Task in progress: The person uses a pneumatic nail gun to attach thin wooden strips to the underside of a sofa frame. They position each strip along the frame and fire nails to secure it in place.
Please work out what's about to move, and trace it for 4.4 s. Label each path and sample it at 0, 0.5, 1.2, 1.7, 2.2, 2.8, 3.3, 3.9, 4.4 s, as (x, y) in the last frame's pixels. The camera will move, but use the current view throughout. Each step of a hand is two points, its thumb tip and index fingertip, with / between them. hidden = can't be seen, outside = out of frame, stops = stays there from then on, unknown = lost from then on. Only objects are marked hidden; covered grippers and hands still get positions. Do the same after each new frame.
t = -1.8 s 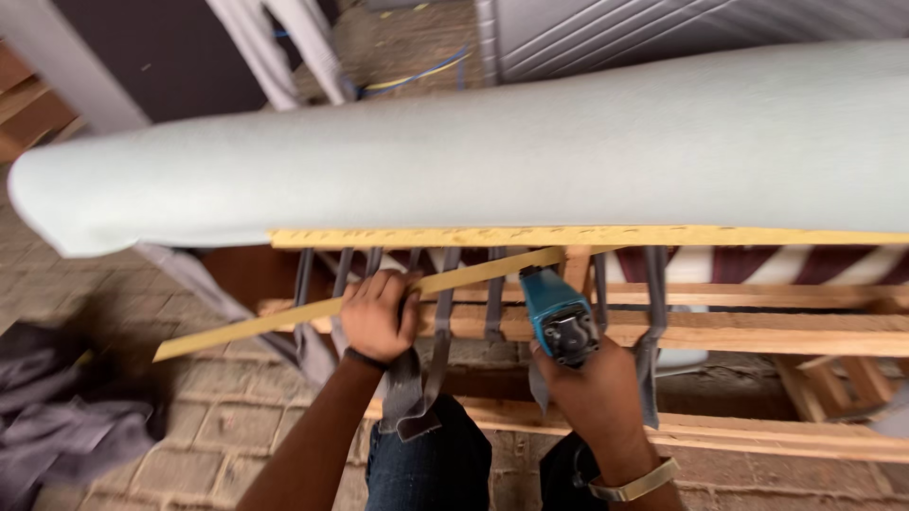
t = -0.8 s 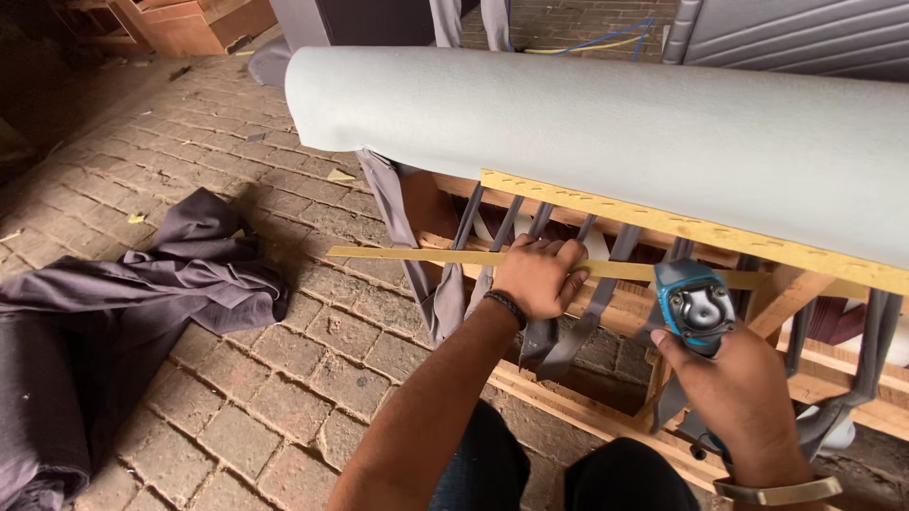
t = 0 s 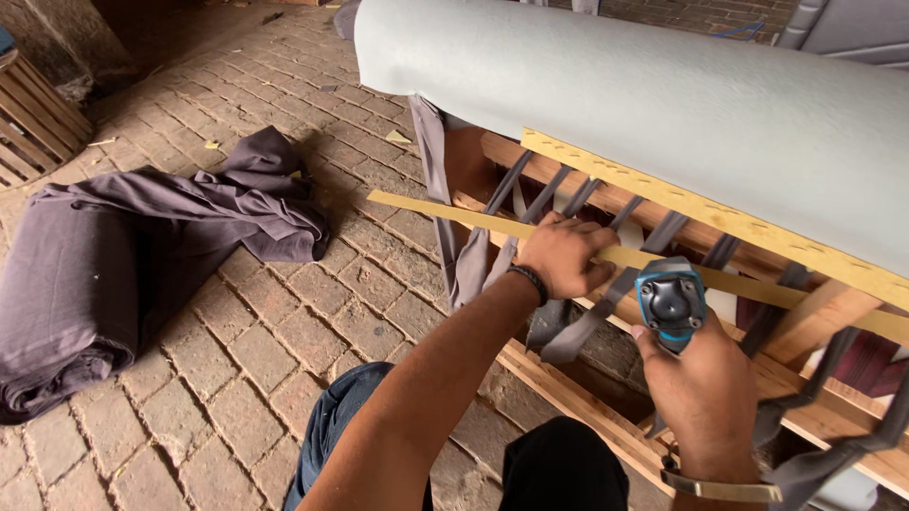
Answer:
blue pneumatic nail gun: (670, 301) (656, 280) (622, 282) (611, 276) (606, 262) (550, 293) (557, 274) (548, 256) (518, 257)
thin yellow wooden strip: (596, 251) (508, 208) (453, 226) (457, 223) (466, 216) (491, 216) (409, 194) (379, 201) (360, 145)
light blue air hose: hidden hidden hidden outside outside (465, 432) (438, 391) (463, 388) (470, 381)
left hand: (608, 271)/(610, 245) (524, 218)/(537, 192) (511, 237)/(524, 218) (515, 236)/(531, 213) (513, 228)/(527, 211) (502, 230)/(522, 212) (410, 192)/(406, 194) (414, 240)/(443, 210) (436, 185)/(455, 155)
right hand: (637, 329)/(668, 312) (611, 299)/(643, 312) (586, 302)/(587, 332) (573, 298)/(599, 318) (564, 282)/(597, 294) (517, 291)/(541, 301) (528, 245)/(549, 256) (516, 236)/(526, 248) (481, 248)/(500, 252)

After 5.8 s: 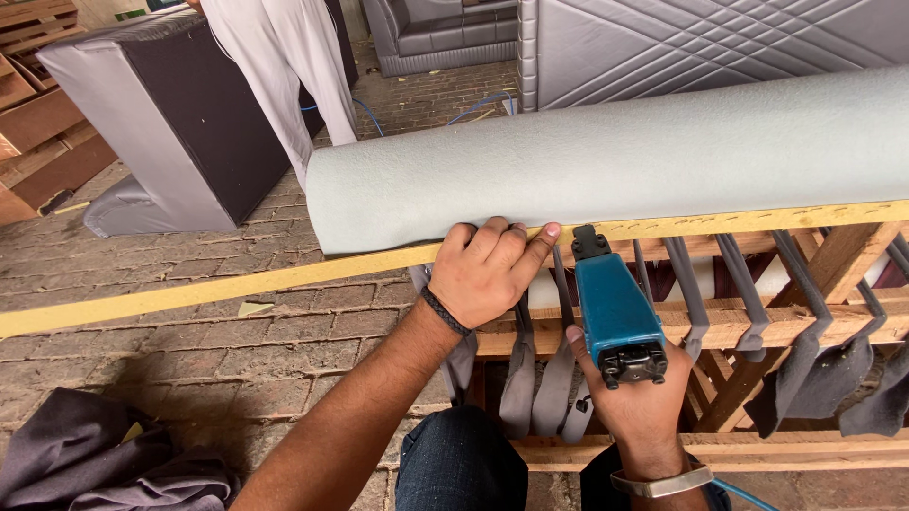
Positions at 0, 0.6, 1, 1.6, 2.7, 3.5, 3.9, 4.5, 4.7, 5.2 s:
blue pneumatic nail gun: (616, 312) (614, 317) (599, 312) (559, 313) (526, 320) (641, 349) (657, 360) (763, 399) (832, 398) outside
thin yellow wooden strip: (284, 278) (285, 270) (318, 269) (316, 263) (316, 262) (395, 251) stops
light blue air hose: (744, 495) (721, 496) (698, 492) (695, 489) (674, 483) outside outside outside outside (902, 419)
left hand: (529, 250)/(554, 223) (494, 252)/(512, 231) (476, 259)/(495, 233) (467, 267)/(477, 249) (437, 259)/(434, 255) (550, 378)/(548, 309) (571, 395)/(564, 330) (575, 342)/(568, 288) (580, 335)/(570, 288) (578, 343)/(583, 283)
right hand: (571, 334)/(590, 337) (568, 339)/(588, 338) (555, 338)/(569, 344) (529, 336)/(546, 346) (493, 342)/(514, 347) (634, 369)/(599, 322) (653, 392)/(616, 345) (787, 430)/(759, 374) (855, 427)/(824, 371) outside

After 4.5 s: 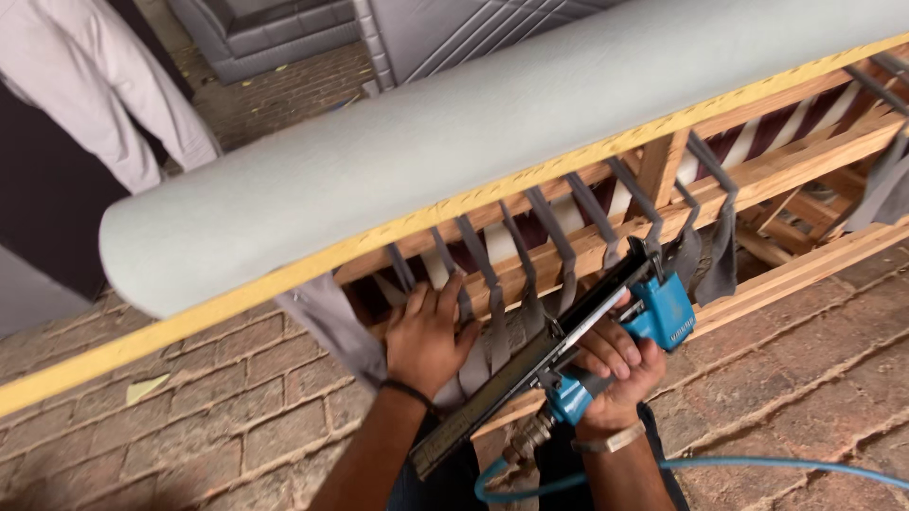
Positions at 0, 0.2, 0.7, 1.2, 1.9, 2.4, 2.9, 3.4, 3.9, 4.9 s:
blue pneumatic nail gun: (632, 324) (681, 304) outside hidden hidden hidden hidden hidden hidden hidden
light blue air hose: (739, 463) (731, 437) (699, 333) hidden outside hidden hidden hidden hidden hidden
left hand: (476, 322)/(454, 274) (480, 313)/(457, 273) (479, 321)/(469, 262) (903, 450)/outside outside unknown
right hand: (654, 344)/(625, 303) (700, 323)/(671, 283) outside unknown

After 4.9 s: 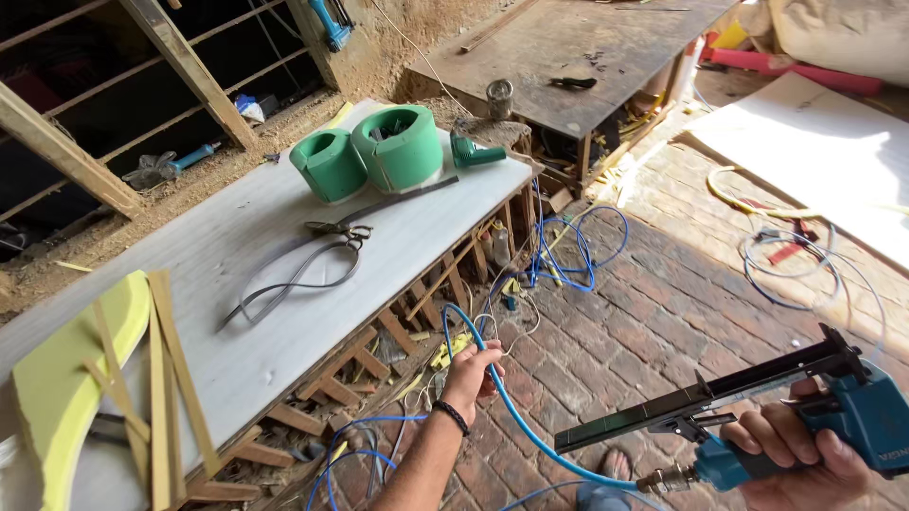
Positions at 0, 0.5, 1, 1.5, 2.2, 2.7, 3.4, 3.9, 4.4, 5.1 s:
blue pneumatic nail gun: (824, 419) (765, 198) (676, 141) (633, 131) (541, 212) (540, 289) outside outside outside hidden
light blue air hose: (486, 355) (601, 269) (582, 220) (574, 217) (633, 302) (704, 428) outside outside outside hidden
strip of metal staples: hidden hidden hidden (465, 135) (533, 250) hidden hidden hidden hidden hidden
left hand: (494, 354)/(498, 349) (518, 250)/(518, 249) (482, 147)/(473, 142) (451, 133)/(447, 132) (531, 254)/(522, 249) (622, 413)/(601, 402) outside outside outside unknown
right hand: (831, 436)/(802, 399) (757, 211)/(733, 190) (673, 150)/(647, 141) (633, 135)/(608, 137) (556, 212)/(527, 226) (554, 283)/(526, 307) outside outside outside unknown

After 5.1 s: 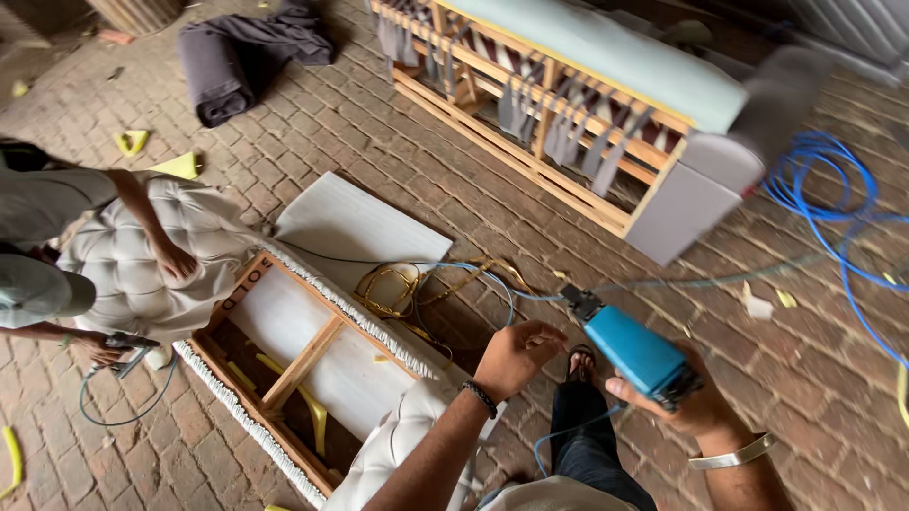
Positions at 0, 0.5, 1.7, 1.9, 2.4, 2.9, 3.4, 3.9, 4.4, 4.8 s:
blue pneumatic nail gun: (635, 351) (509, 160) (386, 61) (378, 25) outside outside outside (366, 18) (373, 28) (377, 14)
light blue air hose: (561, 433) (576, 245) (440, 63) (419, 40) (394, 9) outside outside (335, 6) (348, 35) (358, 55)
left hand: (557, 345)/(561, 337) (463, 196)/(470, 200) (304, 39)/(308, 40) (310, 12)/(314, 15) outside outside outside outside outside outside
right hand: (611, 385)/(624, 379) (507, 184)/(512, 173) (393, 73)/(387, 46) (383, 36)/(382, 13) outside outside outside (359, 23)/(372, 14) (365, 31)/(371, 31) (369, 20)/(374, 20)

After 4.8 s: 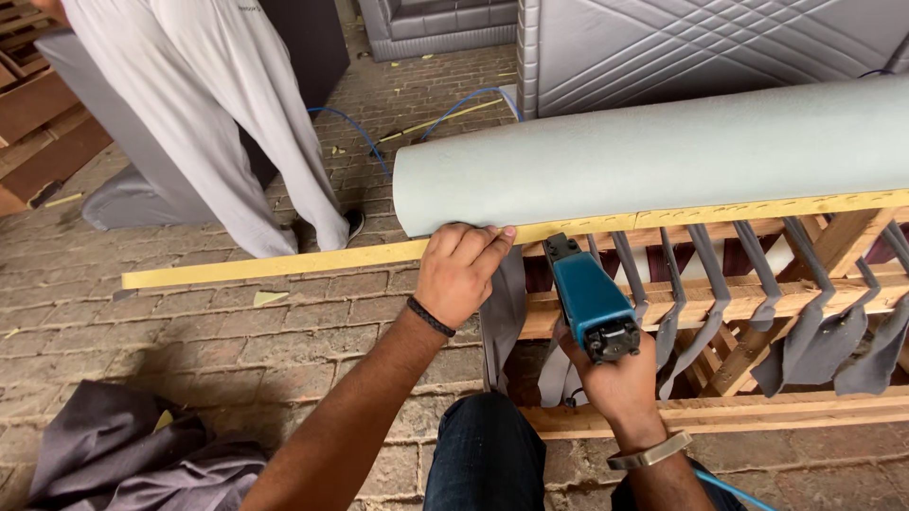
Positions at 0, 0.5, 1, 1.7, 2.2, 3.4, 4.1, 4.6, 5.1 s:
blue pneumatic nail gun: (591, 301) (582, 292) (564, 301) (557, 306) (571, 325) (554, 313) (576, 312) (583, 307) (625, 298)
thin yellow wooden strip: (384, 254) (366, 255) (372, 243) (353, 262) (346, 300) (344, 263) stops
light blue air hose: (739, 493) (745, 474) (748, 469) (721, 473) (689, 479) (665, 484) (714, 503) (721, 507) outside
left hand: (490, 251)/(512, 232) (477, 256)/(502, 234) (464, 247)/(474, 240) (473, 252)/(467, 234) (473, 261)/(475, 244) (465, 256)/(461, 244) (454, 258)/(464, 241) stops
right hand: (559, 335)/(571, 323) (551, 329)/(561, 327) (546, 331)/(562, 336) (530, 339)/(545, 342) (534, 356)/(549, 360) (511, 340)/(525, 342) (536, 337)/(550, 329) (544, 336)/(555, 323) (580, 330)/(593, 310)

